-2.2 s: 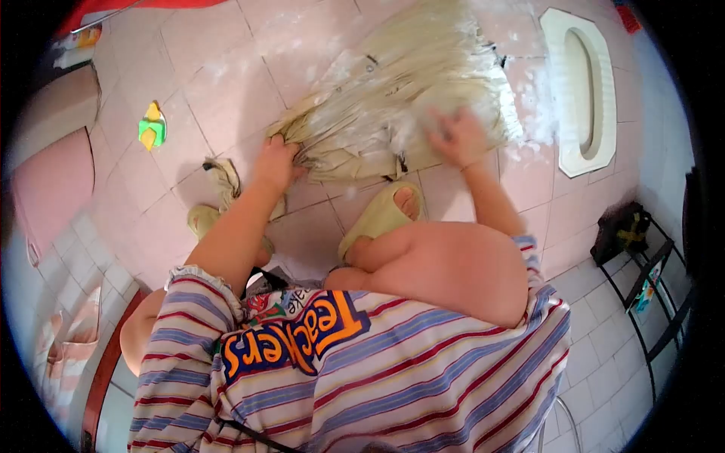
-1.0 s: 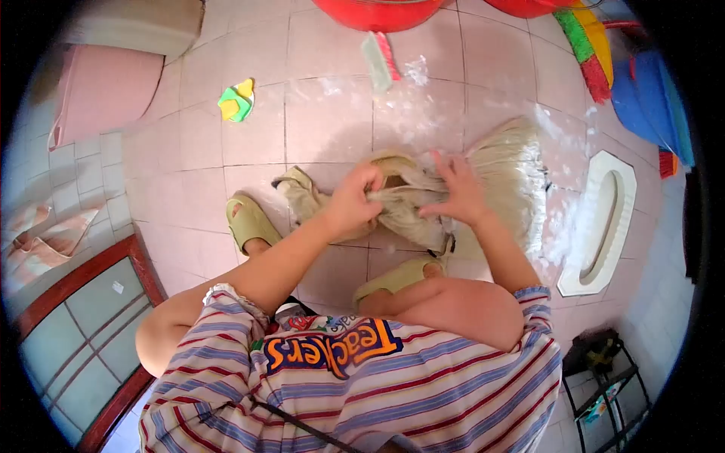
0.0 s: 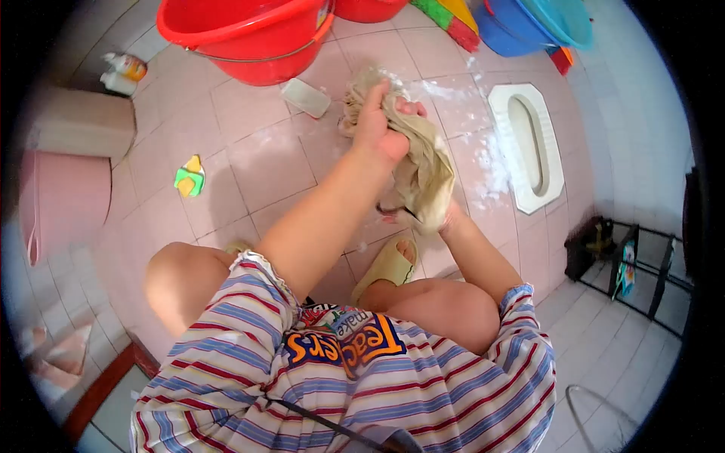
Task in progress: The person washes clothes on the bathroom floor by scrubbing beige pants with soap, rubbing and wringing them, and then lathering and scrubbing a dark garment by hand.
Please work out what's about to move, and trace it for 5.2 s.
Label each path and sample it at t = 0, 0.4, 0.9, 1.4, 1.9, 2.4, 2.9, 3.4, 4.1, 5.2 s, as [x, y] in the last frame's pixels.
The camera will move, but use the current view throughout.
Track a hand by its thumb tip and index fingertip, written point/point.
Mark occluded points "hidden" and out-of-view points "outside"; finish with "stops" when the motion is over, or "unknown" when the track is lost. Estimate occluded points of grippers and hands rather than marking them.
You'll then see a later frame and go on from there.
beige pants: [408, 147] [395, 122] [369, 132] [395, 131] [413, 144] [392, 122] [405, 140] [399, 143] [405, 151] [383, 161]
left hand: [386, 85]/[389, 98] [405, 114]/[406, 129] [395, 123]/[420, 142] [378, 123]/[397, 138] [413, 134]/[425, 146] [403, 158]/[394, 150] [410, 135]/[419, 137] [368, 114]/[403, 130] [417, 139]/[427, 150] [371, 122]/[403, 136]
right hand: [442, 160]/[402, 153] [450, 109]/[409, 109] [378, 174]/[393, 161] [379, 164]/[392, 161] [443, 139]/[457, 130] [379, 159]/[386, 152] [430, 139]/[432, 149] [367, 191]/[382, 173] [418, 151]/[427, 149] [358, 186]/[364, 174]

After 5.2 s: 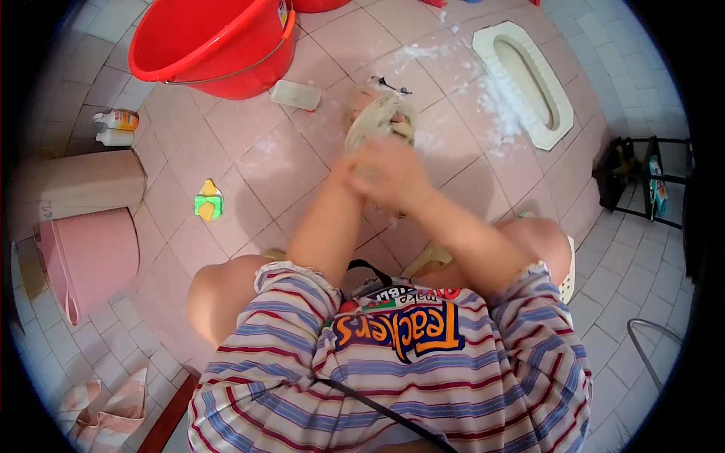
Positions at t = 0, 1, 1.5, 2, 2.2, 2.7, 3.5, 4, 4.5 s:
beige pants: [382, 127] [408, 142] [356, 150] [370, 169] [371, 170] [372, 177] [373, 149] [368, 155] [373, 142]
left hand: [361, 96]/[395, 98] [394, 175]/[400, 138] [367, 110]/[388, 111] [353, 163]/[340, 153] [361, 147]/[344, 129] [364, 165]/[361, 163] [356, 134]/[336, 125] [374, 174]/[367, 153] [368, 125]/[362, 132]
right hand: [364, 157]/[367, 143] [430, 80]/[405, 83] [352, 162]/[359, 148] [409, 160]/[423, 154] [401, 160]/[416, 151] [370, 161]/[374, 162] [382, 156]/[387, 155] [364, 170]/[368, 162] [371, 132]/[373, 134]

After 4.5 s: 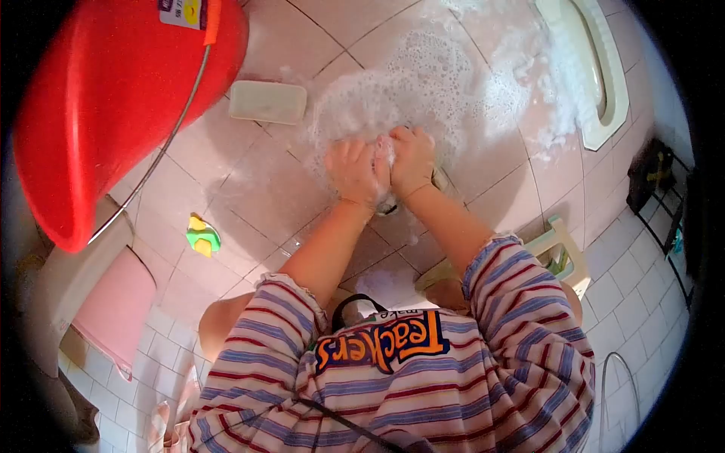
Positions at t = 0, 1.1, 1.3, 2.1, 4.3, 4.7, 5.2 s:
beige pants: [391, 176] [453, 240] hidden hidden hidden hidden hidden
large red bucket: [119, 96] [119, 96] [119, 96] [98, 104] hidden [98, 251] [98, 251]
black underwear: hidden [70, 241] [70, 241] [70, 241] hidden [251, 206] [321, 183]
left hand: [383, 145]/[374, 152] [349, 128]/[368, 80] unknown
right hand: [387, 143]/[388, 140] [503, 173]/[469, 123] unknown

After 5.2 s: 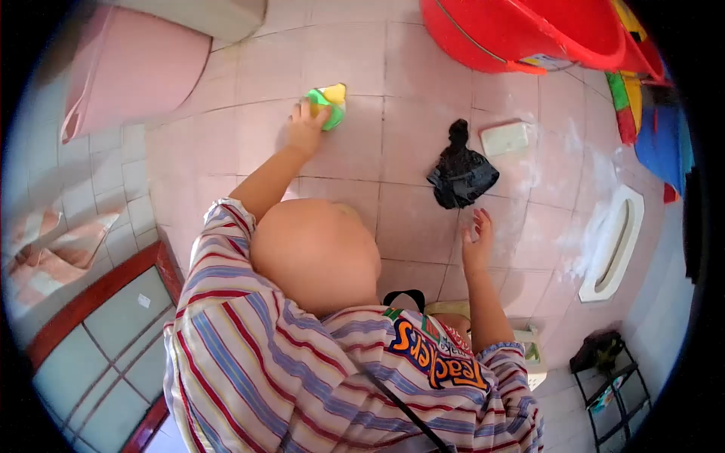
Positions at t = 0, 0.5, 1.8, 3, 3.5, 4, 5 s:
black underwear: [462, 172] [464, 172] [454, 184] [488, 162] [493, 184] [555, 133] [552, 226]
yellow soap bar: [316, 111] [335, 105] hidden hidden hidden [602, 250] [587, 239]
green soap dish: [326, 110] [343, 112] [327, 112] stops
left hand: [313, 129]/[324, 107] [338, 110]/[344, 96] [393, 170]/[399, 166] [527, 147]/[535, 162] [575, 171]/[576, 155] [582, 120]/[589, 123] [597, 209]/[620, 225]
right hand: [464, 226]/[476, 209] [468, 206]/[473, 195] [489, 237]/[493, 228] [536, 158]/[522, 150] [511, 199]/[510, 175] [574, 228]/[584, 212] [594, 208]/[597, 193]

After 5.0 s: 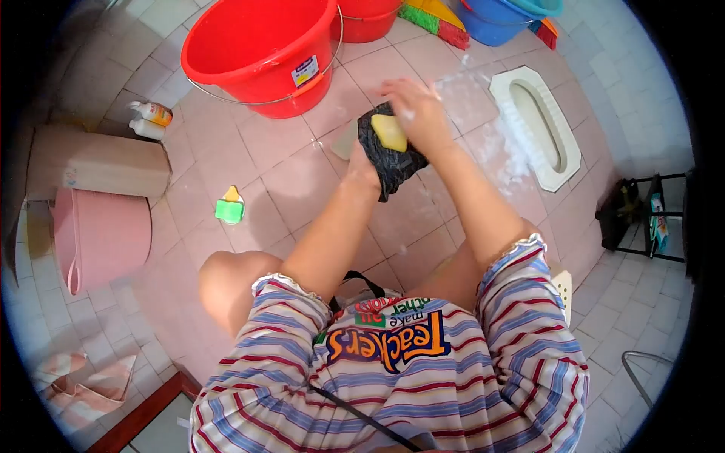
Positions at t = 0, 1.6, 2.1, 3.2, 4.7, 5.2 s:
black underwear: [391, 156] [410, 119] [416, 130] [413, 158] [432, 149] [403, 112]
yellow soap bar: [389, 133] hidden hidden hidden [449, 107] [471, 121]
left hand: [379, 109]/[405, 95] [381, 131]/[387, 112] [377, 124]/[395, 109] [405, 117]/[430, 110] [430, 148]/[438, 123] [367, 101]/[371, 111]
right hand: [385, 111]/[378, 102] [385, 147]/[376, 131] [374, 162]/[367, 153] [407, 114]/[403, 104] [444, 90]/[438, 90] [441, 98]/[442, 96]

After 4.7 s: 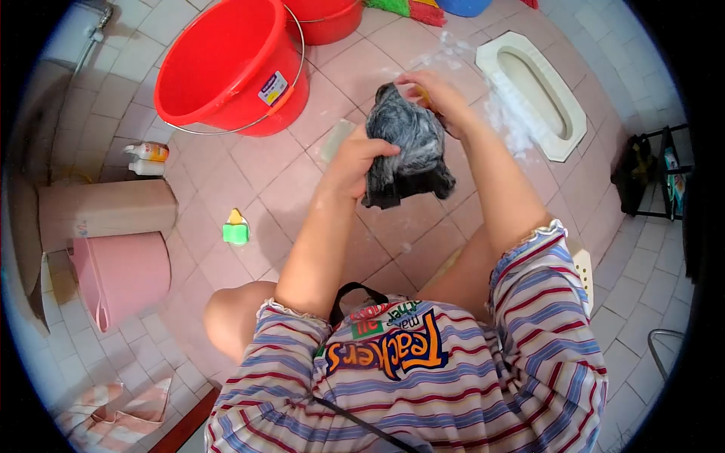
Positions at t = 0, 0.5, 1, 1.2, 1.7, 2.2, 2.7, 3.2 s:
black underwear: [406, 147] [365, 115] [380, 191] [370, 147] [359, 137] [335, 148] [362, 164] [331, 146]
yellow soap bar: [420, 95] [441, 109] [423, 118] [417, 121] [402, 129] [398, 145] [393, 159] [390, 170]
left hand: [398, 150]/[405, 118] [324, 112]/[334, 120] [332, 111]/[355, 100] [329, 112]/[353, 110] [312, 112]/[326, 107] [336, 124]/[352, 116] [344, 143]/[361, 140] [297, 127]/[302, 131]
right hand: [409, 79]/[406, 79] [402, 91]/[404, 88] [336, 133]/[337, 121] [362, 110]/[353, 112] [377, 101]/[369, 103] [335, 147]/[328, 136] [371, 131]/[359, 143] [377, 162]/[373, 166]

